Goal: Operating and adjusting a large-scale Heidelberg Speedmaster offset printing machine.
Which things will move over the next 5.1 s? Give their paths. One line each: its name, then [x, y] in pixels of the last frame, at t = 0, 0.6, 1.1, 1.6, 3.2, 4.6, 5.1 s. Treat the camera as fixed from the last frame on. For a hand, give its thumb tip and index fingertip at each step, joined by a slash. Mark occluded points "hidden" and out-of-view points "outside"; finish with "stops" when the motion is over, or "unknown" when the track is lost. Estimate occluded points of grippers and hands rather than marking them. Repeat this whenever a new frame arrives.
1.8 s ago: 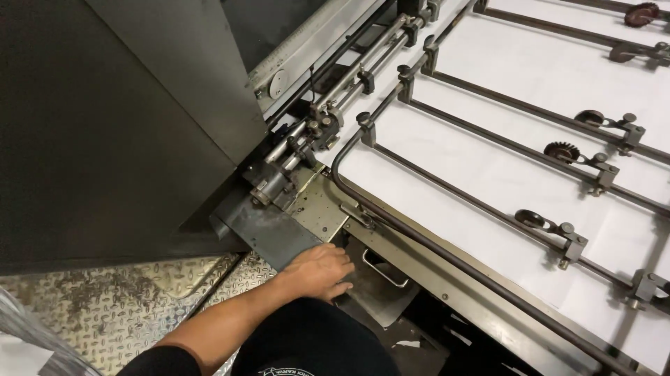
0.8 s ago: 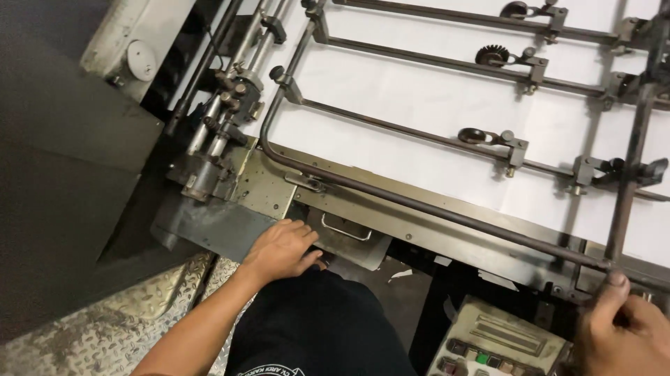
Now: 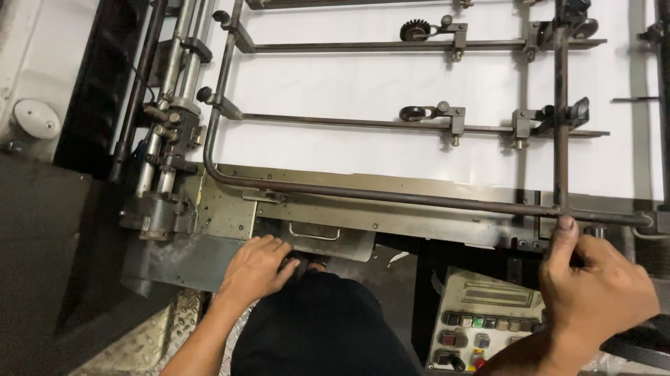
left hand: [295, 263]/[284, 253] [289, 257]/[282, 239] [276, 255]/[273, 237] [274, 255]/[270, 238] [246, 253]/[200, 228] [241, 247]/[200, 222] [239, 247]/[213, 226]
right hand: [575, 243]/[573, 255] [584, 212]/[577, 248] [587, 212]/[582, 246] [580, 211]/[572, 246] unknown

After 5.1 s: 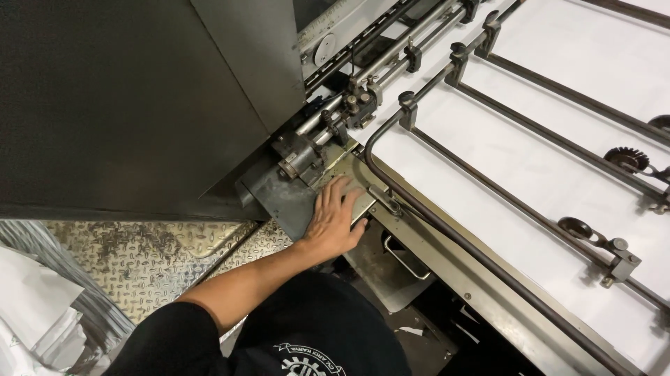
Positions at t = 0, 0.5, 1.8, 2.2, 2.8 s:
left hand: [361, 220]/[359, 190] [380, 218]/[377, 186] unknown

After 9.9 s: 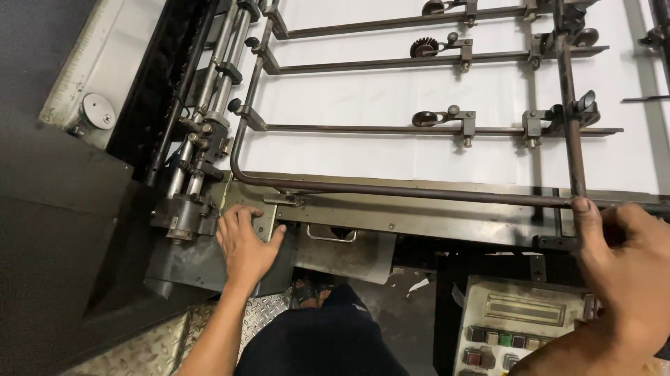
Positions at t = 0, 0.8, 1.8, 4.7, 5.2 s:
left hand: [281, 229]/[256, 212] [281, 231]/[257, 214] [283, 230]/[259, 212] [267, 239]/[241, 222] [265, 238]/[240, 220]

